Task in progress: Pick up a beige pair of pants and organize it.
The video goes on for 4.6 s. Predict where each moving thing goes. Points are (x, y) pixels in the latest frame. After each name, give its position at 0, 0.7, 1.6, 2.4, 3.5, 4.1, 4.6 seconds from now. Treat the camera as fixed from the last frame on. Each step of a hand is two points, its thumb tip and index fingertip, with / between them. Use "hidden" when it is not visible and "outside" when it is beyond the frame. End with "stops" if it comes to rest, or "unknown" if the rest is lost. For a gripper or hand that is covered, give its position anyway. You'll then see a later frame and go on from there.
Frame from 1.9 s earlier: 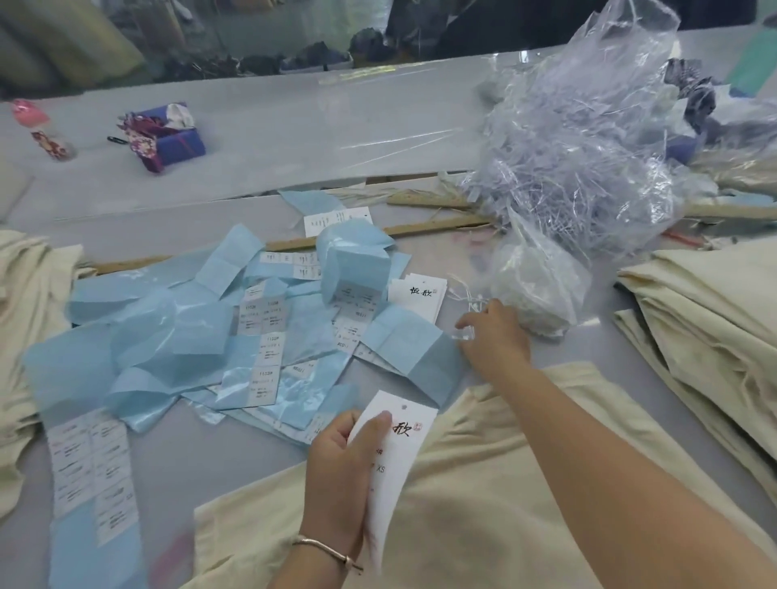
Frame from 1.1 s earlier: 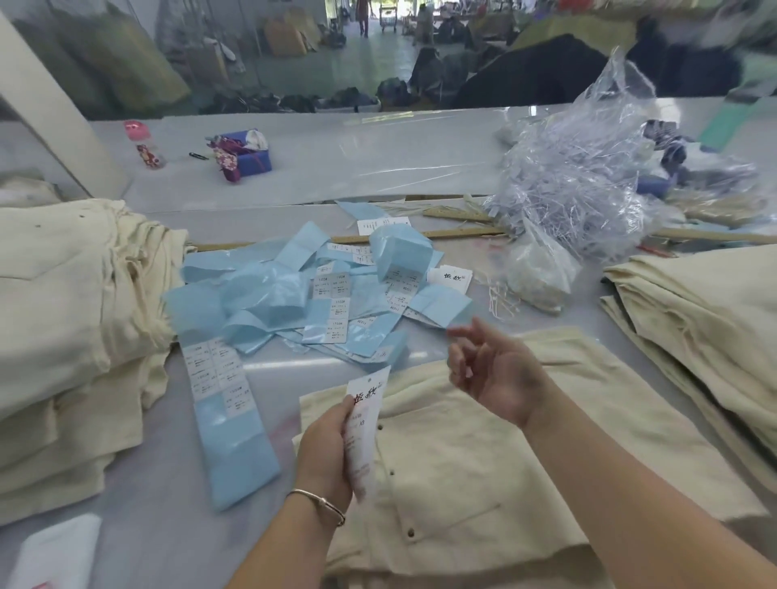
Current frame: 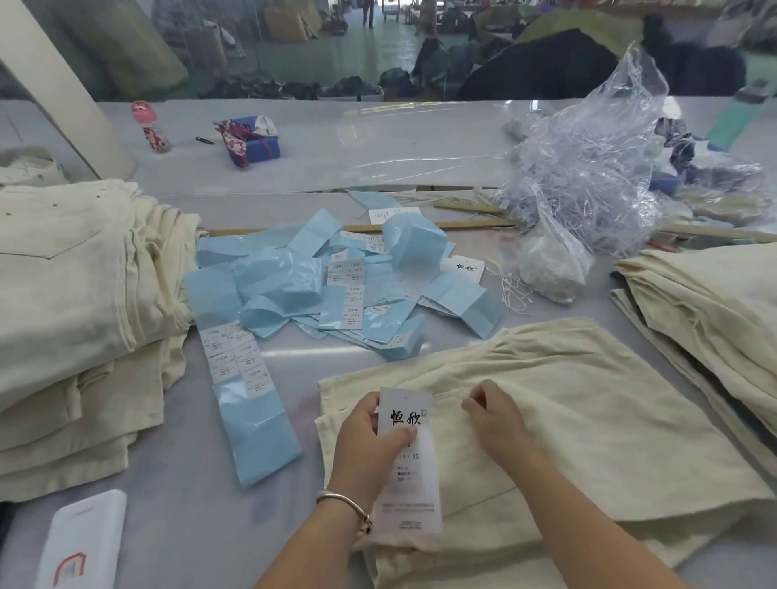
white hang tag: (407, 464) (426, 460) (382, 487) (440, 466) (446, 453) (453, 439) (405, 460)
thin white tag string: hidden (435, 383) (383, 411) (362, 517) (366, 511) (365, 504) (376, 451)
left hand: (414, 429)/(405, 406) (416, 383)/(445, 394) (374, 399)/(374, 401) (361, 513)/(352, 520) (362, 506)/(356, 513) (356, 475)/(348, 487) (349, 429)/(357, 418)
right hand: (469, 401)/(472, 408) (438, 391)/(442, 381) (390, 406)/(387, 415) (370, 521)/(368, 524) (382, 512)/(385, 526) (392, 521)/(381, 515) (410, 463)/(384, 453)

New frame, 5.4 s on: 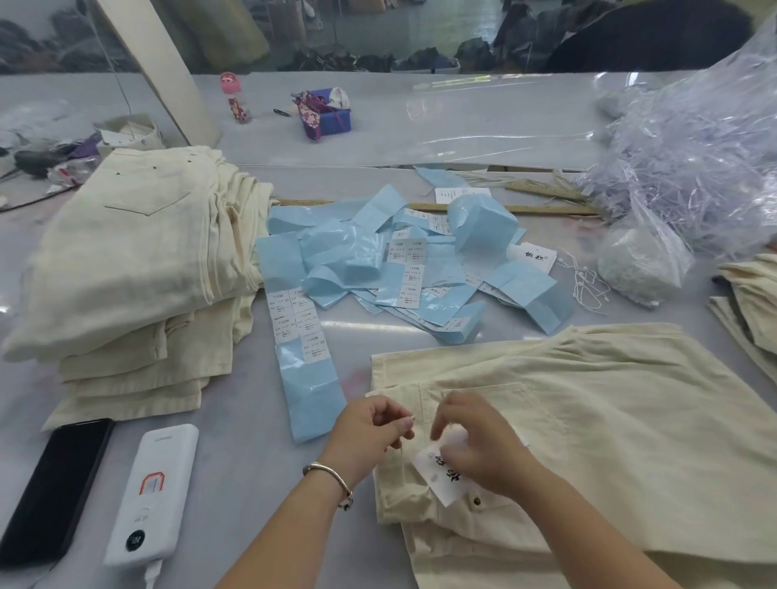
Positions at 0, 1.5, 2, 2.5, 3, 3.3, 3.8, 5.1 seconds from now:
beige pants: (589, 455) (589, 455) (589, 455) (589, 455) (589, 455) (589, 455) (564, 475) hidden
white hang tag: (452, 461) (452, 487) (450, 480) (454, 467) (455, 477) (454, 485) outside outside
thin white tag string: (416, 431) (431, 470) (432, 461) (431, 436) (425, 456) (427, 459) hidden hidden
left hand: (410, 420)/(411, 422) (435, 457)/(427, 469) (435, 446)/(427, 457) (427, 417)/(423, 430) (428, 444)/(417, 448) (430, 456)/(418, 452) (508, 406)/(471, 348) unknown
right hand: (445, 449)/(432, 438) (434, 462)/(432, 456) (438, 454)/(445, 438) (437, 426)/(450, 416) (427, 447)/(434, 422) (427, 455)/(430, 431) (622, 498)/(647, 533) unknown

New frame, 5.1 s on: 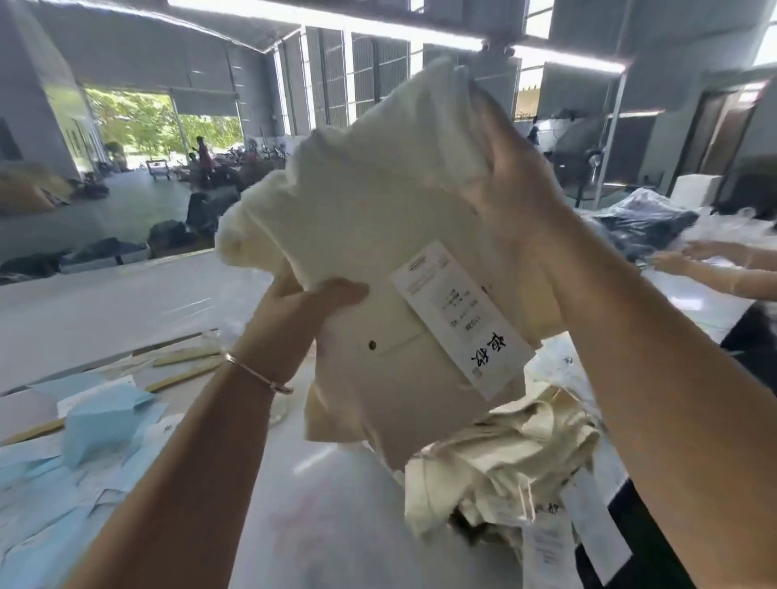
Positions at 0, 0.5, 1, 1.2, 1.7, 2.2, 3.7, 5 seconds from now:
beige pants: (388, 249) (459, 385) (325, 430) stops
beige pants: outside outside outside outside outside outside (16, 503) outside
left hand: (365, 296)/(357, 254) (438, 414)/(427, 410) (349, 446)/(350, 440) (167, 524)/(179, 527) unknown
right hand: (455, 155)/(467, 73) (480, 383)/(482, 389) (410, 366)/(406, 371) (283, 416)/(298, 420) outside outside (89, 452)/(119, 421) outside

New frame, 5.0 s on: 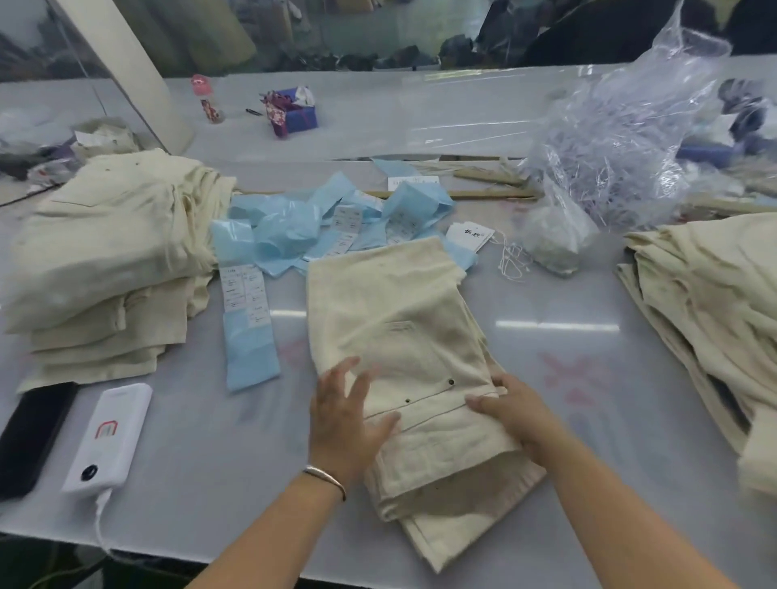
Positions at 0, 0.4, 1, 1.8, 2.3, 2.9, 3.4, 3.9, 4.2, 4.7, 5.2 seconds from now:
beige pants: (407, 376) (408, 378) (411, 377) (413, 378) (416, 380) (416, 361) stops
blue label backing strip: (340, 228) (340, 228) (340, 228) (340, 228) (340, 228) (340, 228) (340, 228) (340, 228) (340, 228) (337, 225) (328, 216)
left hand: (399, 413)/(377, 369) (413, 454)/(418, 436) (415, 442)/(407, 444) (402, 428)/(401, 428) (392, 413)/(395, 410) (332, 405)/(340, 403) (256, 331)/(218, 323) (257, 307)/(250, 275) (317, 254)/(315, 251) (342, 255)/(326, 247) (332, 251)/(324, 244)
right hand: (462, 396)/(472, 382) (476, 401)/(490, 382) (419, 488)/(451, 467) (429, 460)/(433, 461) (433, 452)/(430, 449) (379, 376)/(380, 380) (336, 347)/(337, 350) (349, 305)/(368, 275) (350, 305)/(374, 284) (355, 307)/(376, 286) (357, 306)/(377, 287)

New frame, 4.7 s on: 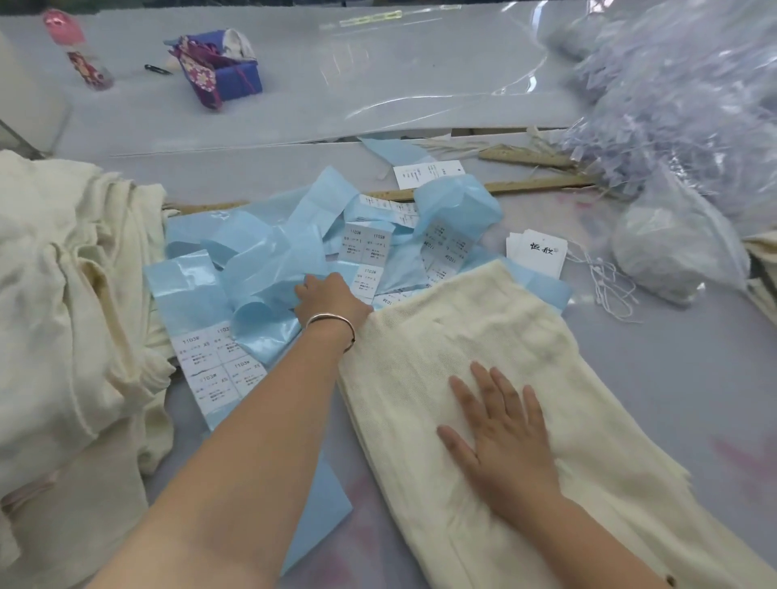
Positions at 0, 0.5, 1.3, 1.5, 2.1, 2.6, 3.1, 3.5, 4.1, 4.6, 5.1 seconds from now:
white hang tag: (538, 254) (538, 254) (538, 254) (538, 254) (538, 254) (538, 254) (538, 254) (538, 254) (541, 257) (565, 245) (562, 246)
blue label backing strip: (359, 261) (347, 254) (364, 297) (366, 295) (358, 288) (320, 288) stops
small white size sticker: hidden (358, 272) (398, 302) (400, 301) (393, 295) (478, 349) (580, 407) (588, 302) (574, 193) (553, 192) (543, 195)
left hand: (372, 306)/(341, 292) (361, 305)/(343, 294) (377, 284)/(386, 273) (379, 270)/(395, 271) (367, 257)/(373, 258) (299, 274)/(256, 259) (576, 391)/(572, 398) (581, 313)/(578, 309) (579, 271)/(596, 196) (583, 258)/(564, 195) (569, 253)/(553, 196)
right hand: (449, 423)/(456, 366) (449, 420)/(456, 367) (388, 288)/(390, 267) (389, 289)/(391, 272) (389, 300)/(394, 302) (511, 331)/(506, 325) (608, 376)/(608, 379) (631, 299)/(627, 292) (545, 258)/(559, 234) (569, 246)/(575, 247) (568, 248)/(577, 248)

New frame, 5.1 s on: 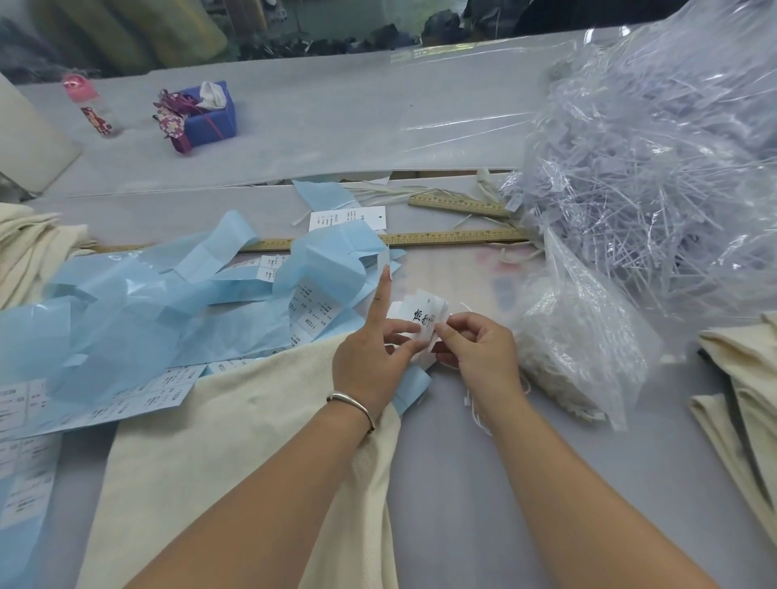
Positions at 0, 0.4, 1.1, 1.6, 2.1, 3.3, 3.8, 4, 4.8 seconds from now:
white hang tag: (419, 324) (423, 330) outside hidden hidden hidden hidden hidden hidden
small white size sticker: (384, 260) (358, 231) outside hidden hidden hidden hidden hidden hidden
left hand: (431, 333)/(388, 263) (413, 316)/(359, 244) outside unknown
right hand: (437, 325)/(439, 328) (411, 350)/(423, 317) outside unknown

